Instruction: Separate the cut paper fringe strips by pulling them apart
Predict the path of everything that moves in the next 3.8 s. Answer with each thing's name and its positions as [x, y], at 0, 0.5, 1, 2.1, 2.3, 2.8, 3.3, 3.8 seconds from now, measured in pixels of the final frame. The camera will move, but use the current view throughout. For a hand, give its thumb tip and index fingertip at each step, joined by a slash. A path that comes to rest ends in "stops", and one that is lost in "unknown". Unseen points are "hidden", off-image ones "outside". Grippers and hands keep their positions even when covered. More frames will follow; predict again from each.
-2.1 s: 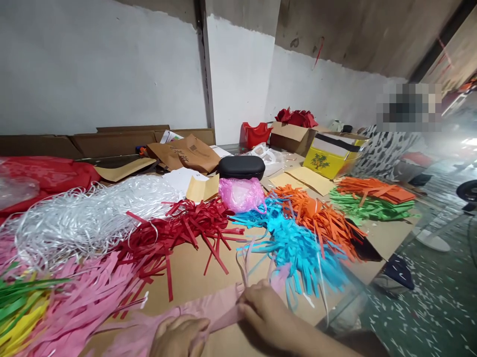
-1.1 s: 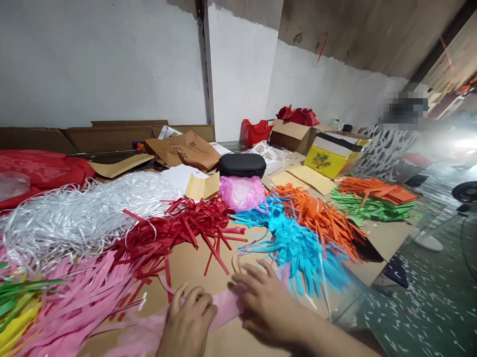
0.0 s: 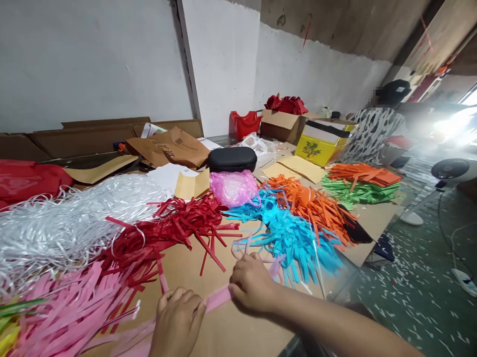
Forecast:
pink paper fringe sheet: [217, 298] [220, 294] [218, 304] [225, 295] [227, 295] [219, 299] stops
left hand: [205, 300]/[202, 313] [205, 306]/[213, 303] [199, 317]/[207, 320] [218, 304]/[221, 306] [218, 301]/[220, 305] [210, 304]/[218, 309] [212, 310]/[208, 318] [213, 309]/[223, 309]

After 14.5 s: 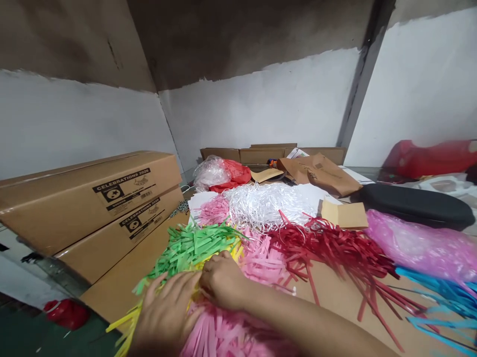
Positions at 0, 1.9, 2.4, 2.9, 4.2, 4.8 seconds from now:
yellow paper fringe sheet: [197, 283] hidden [366, 350] [360, 356] [355, 341] [360, 345]
right hand: [201, 289]/[208, 288] outside outside [386, 356]/outside [380, 349]/[384, 354] outside/[380, 339]

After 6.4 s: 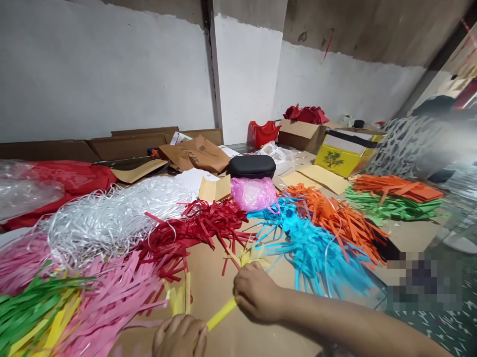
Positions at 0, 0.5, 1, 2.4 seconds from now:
yellow paper fringe sheet: [221, 314] [220, 314] [229, 305] [225, 320]

